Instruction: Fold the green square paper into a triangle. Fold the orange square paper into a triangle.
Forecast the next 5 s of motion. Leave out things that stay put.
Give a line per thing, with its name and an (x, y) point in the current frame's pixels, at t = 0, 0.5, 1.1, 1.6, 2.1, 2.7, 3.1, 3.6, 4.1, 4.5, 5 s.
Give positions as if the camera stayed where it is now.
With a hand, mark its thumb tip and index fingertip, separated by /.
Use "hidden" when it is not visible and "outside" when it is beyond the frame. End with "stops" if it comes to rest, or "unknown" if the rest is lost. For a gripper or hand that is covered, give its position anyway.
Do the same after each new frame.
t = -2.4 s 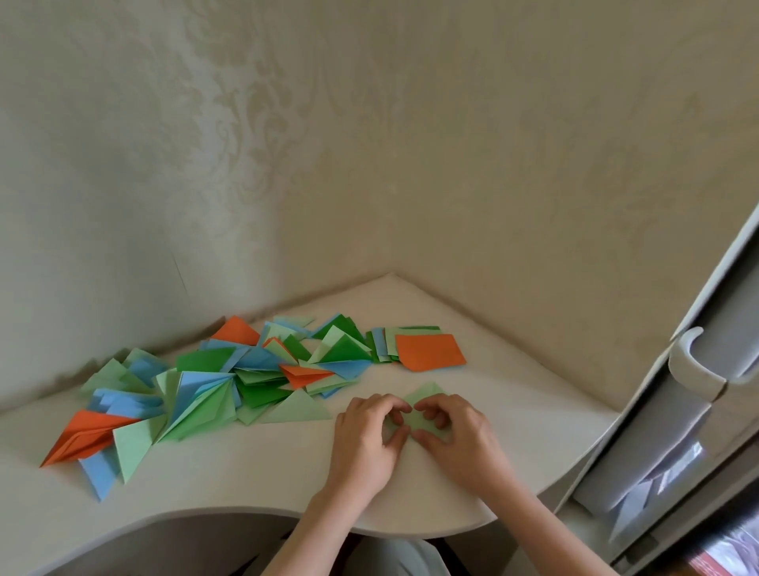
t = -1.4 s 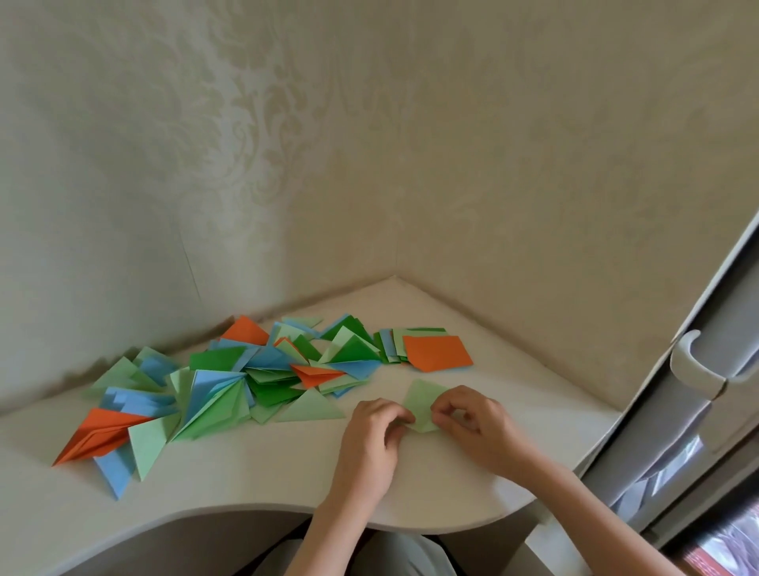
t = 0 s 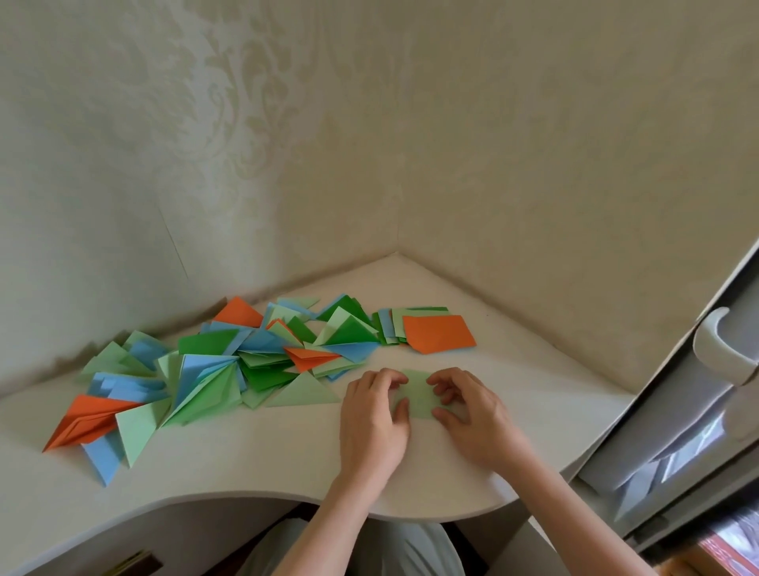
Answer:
light green paper: (416, 393) (422, 390) (409, 410) (388, 401) (389, 391) (386, 399) (389, 396) (318, 390) (294, 385) (305, 393) (289, 392)
orange paper: (438, 333) (438, 333) (438, 333) (438, 333) (438, 333) (438, 333) (438, 333) (438, 333) (435, 331) (435, 334) (442, 359)
left hand: (404, 398)/(406, 379) (420, 409)/(432, 384) (405, 424)/(408, 399) (359, 411)/(372, 396) (382, 387)/(377, 374) (347, 404)/(364, 384) (385, 388)/(373, 362) (307, 381)/(308, 368) (290, 401)/(291, 377) (288, 392)/(299, 375) (357, 390)/(369, 371)
right hand: (434, 409)/(429, 384) (437, 408)/(431, 385) (457, 439)/(420, 389) (394, 412)/(405, 387) (388, 394)/(399, 377) (414, 400)/(405, 382) (414, 397)/(405, 381) (417, 372)/(423, 358) (421, 343)/(420, 345) (423, 350)/(425, 357) (427, 365)/(427, 364)

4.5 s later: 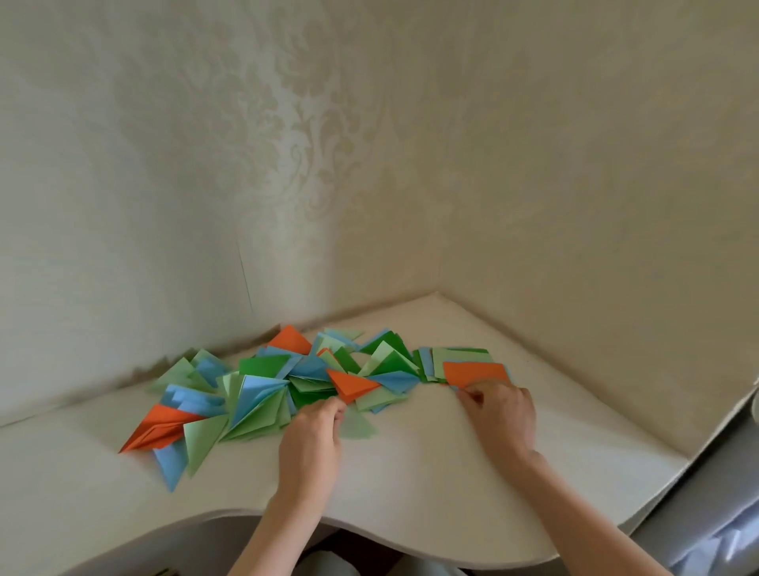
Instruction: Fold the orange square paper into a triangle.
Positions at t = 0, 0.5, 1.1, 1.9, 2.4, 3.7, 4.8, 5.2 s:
light green paper: (350, 422) (335, 418) stops
orange paper: (476, 375) (485, 401) (474, 427) (470, 429) (466, 426) (463, 435) (463, 438) (441, 440)
left hand: (335, 419)/(346, 404) (401, 423)/(413, 406) (454, 442)/(457, 424) (429, 431)/(452, 424) (441, 441)/(453, 438) (456, 440)/(448, 429) (484, 464)/(463, 436) (437, 458)/(436, 450)
right hand: (463, 389)/(464, 397) (469, 405)/(470, 404) (456, 453)/(458, 443) (452, 456)/(461, 444) (466, 445)/(467, 449) (464, 452)/(484, 461) (506, 444)/(492, 426) (463, 464)/(450, 433)

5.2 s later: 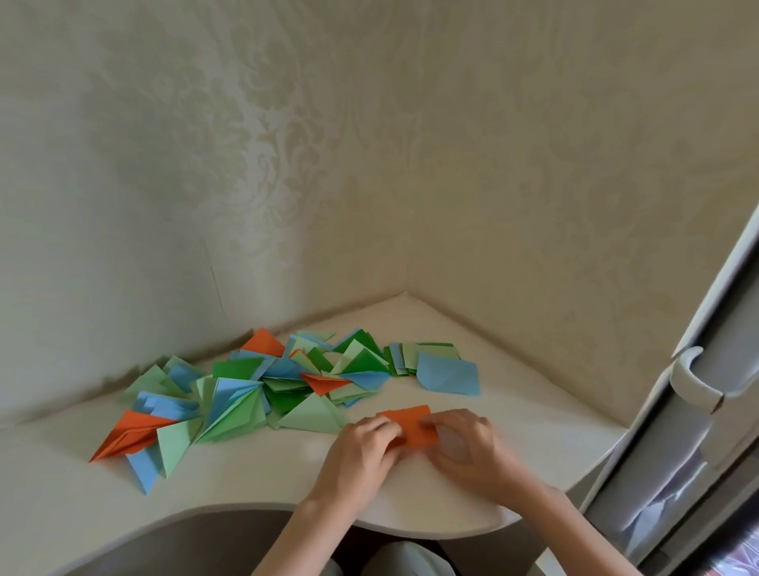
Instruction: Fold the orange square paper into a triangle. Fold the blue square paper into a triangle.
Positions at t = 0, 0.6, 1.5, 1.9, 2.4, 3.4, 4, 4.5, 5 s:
orange paper: (409, 426) (393, 420) (392, 422) (393, 422) (398, 419) (320, 419) (308, 418) stops
blue paper: (447, 374) (447, 374) (447, 374) (447, 374) (447, 374) (440, 369) (430, 402) stops
left hand: (406, 443)/(405, 436) (385, 430)/(381, 426) (367, 423)/(374, 407) (365, 419)/(373, 406) (392, 414)/(391, 398) (307, 422)/(309, 410) (409, 421)/(419, 398) (417, 419)/(424, 398) (405, 421)/(420, 399)
right hand: (430, 447)/(418, 420) (402, 427)/(409, 431) (406, 417)/(410, 399) (422, 419)/(412, 406) (421, 415)/(411, 405) (429, 383)/(428, 385) (422, 429)/(424, 429) (420, 422)/(423, 408) (430, 426)/(418, 411)

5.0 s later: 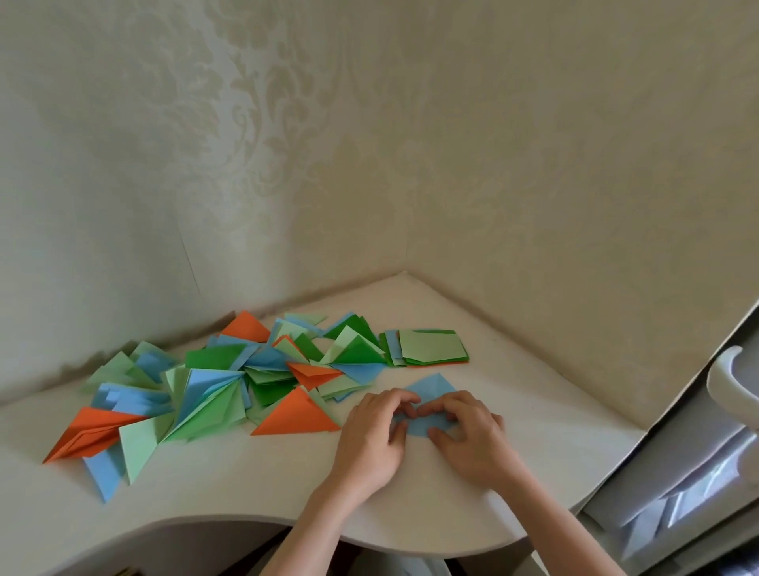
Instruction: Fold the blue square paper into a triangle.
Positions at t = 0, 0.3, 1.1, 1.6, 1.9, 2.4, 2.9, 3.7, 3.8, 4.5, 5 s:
blue paper: (428, 404) (424, 403) (424, 410) (417, 406) (418, 409) (420, 412) (423, 415) (394, 426) stops
left hand: (401, 420)/(419, 396) (385, 430)/(413, 399) (404, 421)/(413, 419) (420, 420)/(412, 412) (408, 418)/(413, 397) (390, 420)/(414, 401) (446, 441)/(429, 408) (364, 433)/(367, 432) (369, 430)/(373, 414) (382, 418)/(379, 398) (348, 425)/(372, 404)
right hand: (429, 425)/(416, 409) (414, 422)/(420, 426) (435, 442)/(443, 441) (426, 421)/(438, 424) (424, 425)/(431, 414) (436, 424)/(432, 405) (487, 427)/(451, 395) (411, 435)/(407, 417) (414, 436)/(409, 416) (403, 419)/(409, 397) (423, 423)/(411, 408)

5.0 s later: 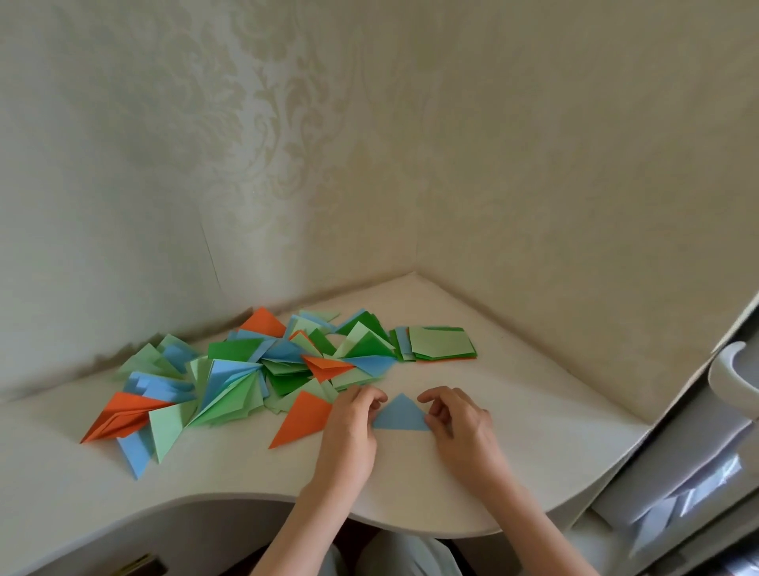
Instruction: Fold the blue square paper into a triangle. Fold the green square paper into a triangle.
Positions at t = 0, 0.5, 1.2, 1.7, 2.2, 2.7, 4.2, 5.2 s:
blue paper: (401, 416) (407, 411) (335, 401) (315, 416) (317, 398) (304, 404) stops
light green paper: (440, 342) (440, 342) (440, 342) (433, 341) (434, 347) (439, 402) (433, 404) (428, 404)
left hand: (360, 414)/(383, 395) (405, 409)/(392, 385) (312, 396)/(314, 392) (296, 429)/(304, 409) (305, 407)/(314, 396) (399, 420)/(412, 398) (398, 425)/(420, 402) (424, 406)/(416, 388)
right hand: (431, 414)/(420, 399) (411, 411)/(418, 393) (439, 401)/(435, 391) (419, 360)/(429, 341) (428, 358)/(427, 370) (420, 414)/(425, 410) (433, 410)/(435, 417) (427, 416)/(441, 420)

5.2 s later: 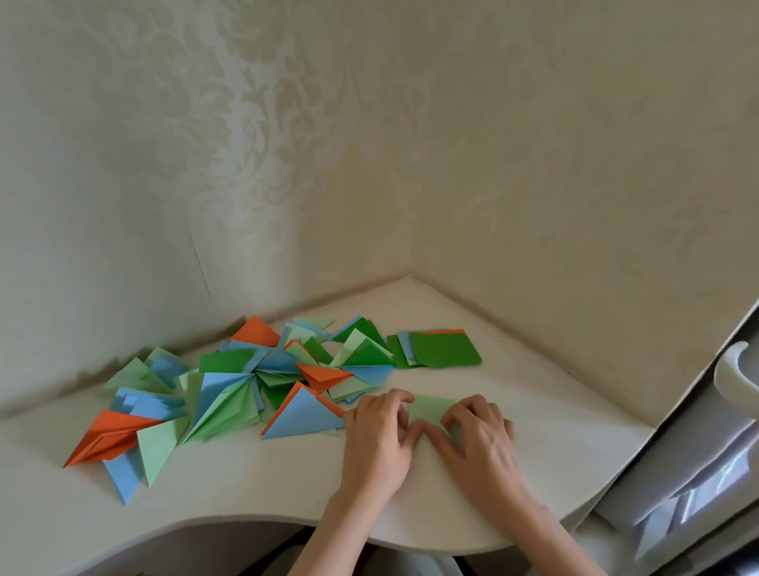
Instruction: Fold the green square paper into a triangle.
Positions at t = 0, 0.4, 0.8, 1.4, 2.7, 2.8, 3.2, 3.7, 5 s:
light green paper: (429, 413) (430, 416) (433, 418) (417, 433) (393, 416) (393, 417) (395, 413) (382, 411) (308, 417)
dark green paper: (445, 349) (445, 349) (445, 349) (445, 349) (445, 349) (445, 349) (445, 349) (445, 349) (441, 397)
left hand: (425, 415)/(416, 397) (419, 417)/(416, 401) (411, 416)/(419, 411) (429, 444)/(418, 417) (370, 416)/(375, 400) (365, 418)/(373, 402) (398, 407)/(383, 389) (380, 410)/(383, 391) (409, 420)/(417, 400)
right hand: (428, 426)/(443, 429) (436, 426)/(441, 407) (448, 431)/(444, 414) (475, 454)/(435, 409) (415, 420)/(411, 404) (416, 419)/(410, 404) (417, 415)/(409, 406) (421, 403)/(425, 390) (432, 424)/(428, 420)

